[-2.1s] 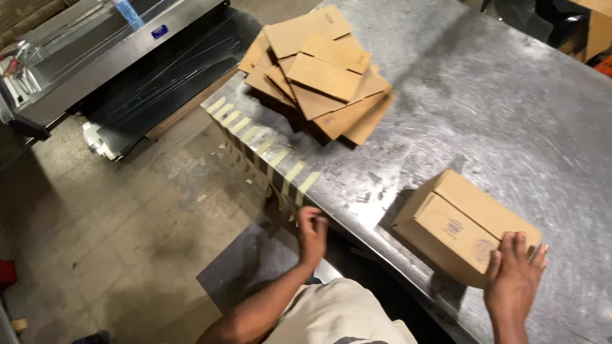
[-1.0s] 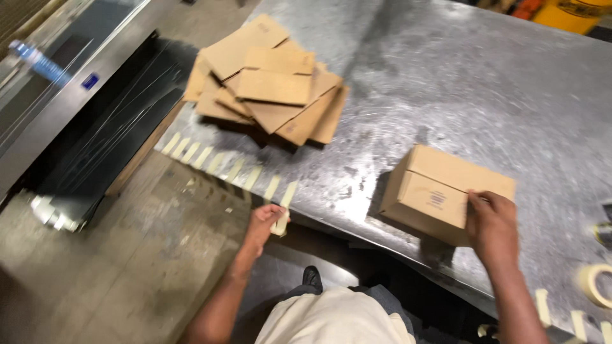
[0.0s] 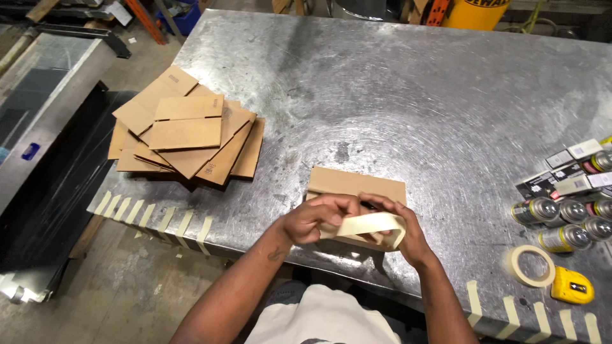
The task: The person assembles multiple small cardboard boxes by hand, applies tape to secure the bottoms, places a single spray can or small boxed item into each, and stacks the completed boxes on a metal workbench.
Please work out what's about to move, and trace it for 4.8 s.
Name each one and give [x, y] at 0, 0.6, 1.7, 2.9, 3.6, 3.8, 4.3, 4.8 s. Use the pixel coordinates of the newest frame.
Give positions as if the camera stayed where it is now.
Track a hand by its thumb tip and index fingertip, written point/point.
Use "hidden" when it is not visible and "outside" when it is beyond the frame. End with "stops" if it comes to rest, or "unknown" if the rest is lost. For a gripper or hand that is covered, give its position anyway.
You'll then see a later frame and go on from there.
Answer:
larger cardboard box: [356, 199] [352, 209] [350, 210] [352, 211] [354, 212] [352, 213] [355, 208] [355, 201]
masking tape strip: [373, 225] [345, 197] [353, 203] [345, 203] [346, 205] [349, 207] [362, 210] [355, 198]
left hand: [334, 215]/[345, 216] [332, 194]/[335, 196] [333, 201]/[329, 202] [317, 199]/[320, 198] [306, 196]/[308, 194] [301, 195]/[303, 188] [339, 225]/[345, 198] [342, 223]/[351, 199]
right hand: [397, 205]/[371, 189] [355, 213]/[356, 201] [374, 212]/[388, 226] [375, 215]/[385, 220] [375, 218]/[388, 223] [375, 217]/[390, 221] [411, 226]/[418, 227] [364, 226]/[374, 202]

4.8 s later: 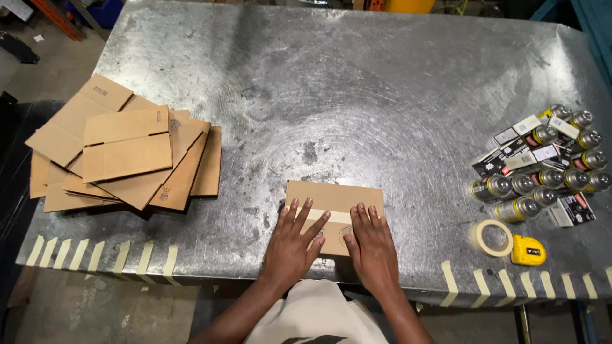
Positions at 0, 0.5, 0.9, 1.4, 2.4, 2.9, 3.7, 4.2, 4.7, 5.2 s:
larger cardboard box: [334, 218] [335, 224] [335, 225] [353, 205] [362, 226] [368, 228] [371, 228] [368, 225] [356, 215] [312, 129]
spray can with yellow label: [491, 188] [491, 188] [491, 188] [491, 188] [491, 188] [490, 190] [356, 233] [359, 228] [347, 216] [308, 135]
left hand: [323, 241]/[329, 216] [315, 235]/[280, 199] [294, 220]/[282, 199] [284, 213]/[293, 203] [297, 221]/[298, 208] [317, 234]/[330, 211] [320, 243]/[331, 206] [316, 236]/[306, 211] [317, 241]/[303, 220] [268, 174]/[249, 155]
right hand: [346, 240]/[351, 213] [385, 232]/[372, 232] [379, 228]/[368, 233] [411, 238]/[406, 224] [457, 235]/[462, 223] [478, 193]/[503, 180] [360, 248]/[348, 216] [396, 222]/[389, 208] [368, 258]/[370, 241] [317, 170]/[325, 162]

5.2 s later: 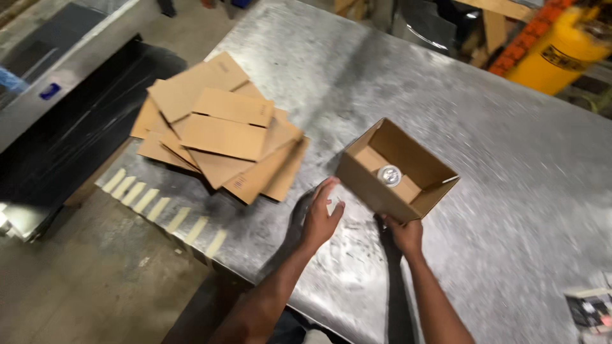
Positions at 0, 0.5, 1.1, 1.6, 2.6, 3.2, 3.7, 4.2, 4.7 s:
larger cardboard box: [397, 172] [367, 85] [356, 85] stops
small cardboard box: [228, 124] [229, 128] [240, 132] [299, 218] [357, 286] [357, 298] [362, 301] [353, 291] [348, 284]
left hand: [339, 203]/[329, 176] [213, 143]/[186, 125] [201, 143]/[192, 126] [290, 243]/[282, 231] [369, 317]/[362, 298] [351, 299]/[342, 256] [352, 290]/[368, 267] [357, 314]/[346, 265] [322, 295]/[330, 262]
right hand: [383, 214]/[394, 210] [362, 124]/[384, 118] [250, 169]/[273, 145] [306, 255]/[332, 229] [368, 319]/[372, 294] [363, 305]/[405, 270] [360, 324]/[368, 288] [344, 323]/[358, 289] [340, 305]/[346, 283]

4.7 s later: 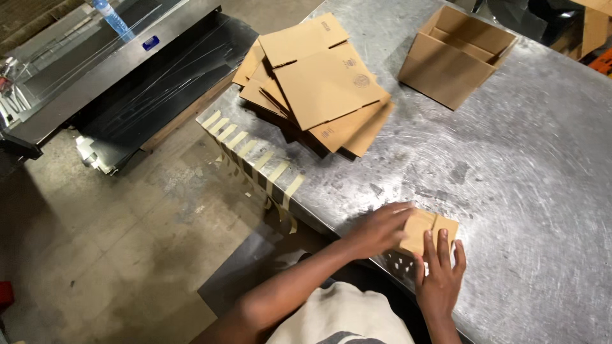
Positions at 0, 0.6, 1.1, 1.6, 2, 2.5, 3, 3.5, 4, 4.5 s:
small cardboard box: [427, 235] [412, 231] [416, 230] [426, 236] [428, 241] [428, 241] [435, 240] [431, 236] [435, 235] [441, 241]
masking tape strip: [289, 195] [289, 193] [286, 197] [335, 197] [370, 289] [394, 262] [413, 242] [427, 229] [406, 231] [419, 226]
left hand: [402, 239]/[412, 213] [283, 206]/[282, 205] [281, 205]/[282, 208] [322, 205]/[328, 196] [346, 279]/[344, 280] [381, 239]/[372, 229] [416, 224]/[406, 219] [413, 223]/[422, 223] [397, 213]/[396, 208] [419, 209]/[416, 202]
right hand: [415, 253]/[426, 234] [409, 253]/[423, 232] [407, 247]/[438, 229] [413, 252]/[435, 240] [354, 281]/[360, 251] [397, 295]/[394, 293] [416, 266]/[410, 274] [421, 262]/[413, 273] [401, 261]/[411, 275] [394, 247]/[400, 249]

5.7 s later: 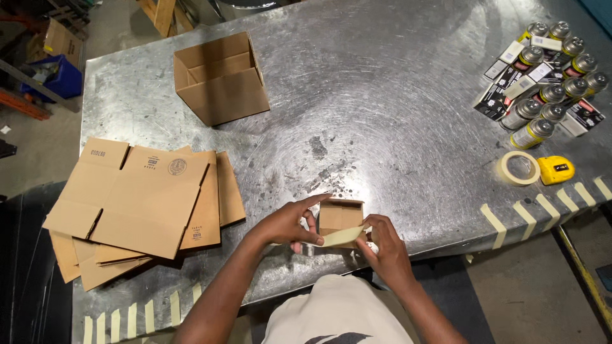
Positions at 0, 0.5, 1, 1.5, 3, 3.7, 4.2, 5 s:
masking tape strip: [339, 237] [342, 233] [340, 225] [329, 220] [338, 220] stops
left hand: [322, 245]/[325, 191] [326, 234]/[330, 215] [323, 229]/[327, 208] [313, 221]/[318, 211] [327, 224]/[318, 227] [327, 223]/[315, 225] stops
right hand: [360, 240]/[362, 230] [359, 231]/[362, 217] [360, 227]/[359, 214] [352, 230]/[357, 215] [352, 230]/[357, 215] [355, 217]/[364, 223] [376, 216]/[379, 219] [362, 226]/[363, 209]

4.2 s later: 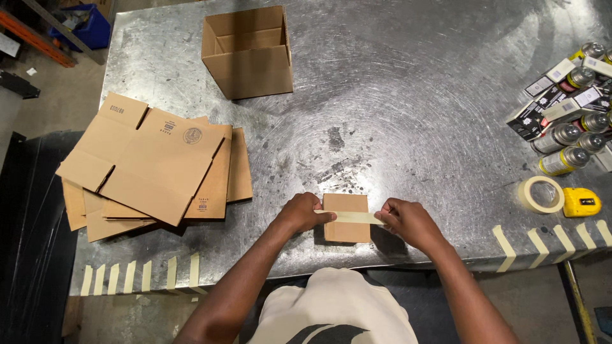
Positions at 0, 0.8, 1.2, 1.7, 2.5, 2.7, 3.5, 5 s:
small cardboard box: [346, 218] [345, 217] [346, 216] [345, 216] [350, 219] [350, 219] [365, 216] [388, 212]
masking tape strip: [348, 217] [346, 216] [346, 215] [341, 215] [343, 217] [345, 217] [357, 215] [360, 186]
left hand: [333, 218]/[320, 219] [336, 217]/[316, 218] [334, 216]/[321, 218] [335, 214]/[325, 217] [322, 220]/[323, 233] [324, 218]/[323, 232] [328, 229]/[325, 241] [370, 240]/[360, 204]
right hand: [383, 219]/[385, 224] [367, 228]/[370, 210] [354, 216]/[364, 203] [343, 208]/[358, 201] [355, 208]/[365, 199] [354, 211]/[365, 201] [391, 210]/[386, 200] [397, 219]/[422, 183]

